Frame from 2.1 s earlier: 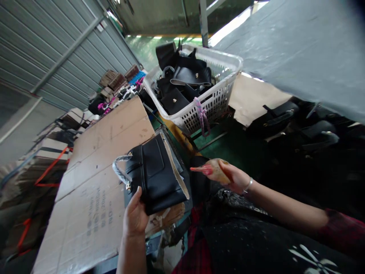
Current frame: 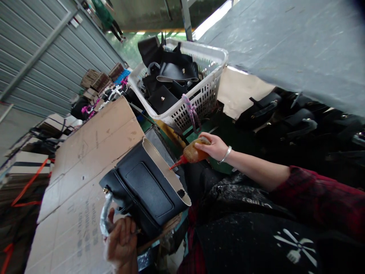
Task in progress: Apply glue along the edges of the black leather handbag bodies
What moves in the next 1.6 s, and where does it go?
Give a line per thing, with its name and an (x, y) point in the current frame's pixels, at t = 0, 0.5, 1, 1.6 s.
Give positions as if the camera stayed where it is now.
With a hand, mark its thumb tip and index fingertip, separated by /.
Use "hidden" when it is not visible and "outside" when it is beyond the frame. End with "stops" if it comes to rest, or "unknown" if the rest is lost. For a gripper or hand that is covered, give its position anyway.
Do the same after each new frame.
glue squeeze bottle with red nozzle: (194, 152) (202, 162) (199, 155) (204, 164)
right hand: (194, 146)/(199, 144) (199, 155)/(205, 153) (199, 149)/(203, 147) (203, 156)/(207, 155)

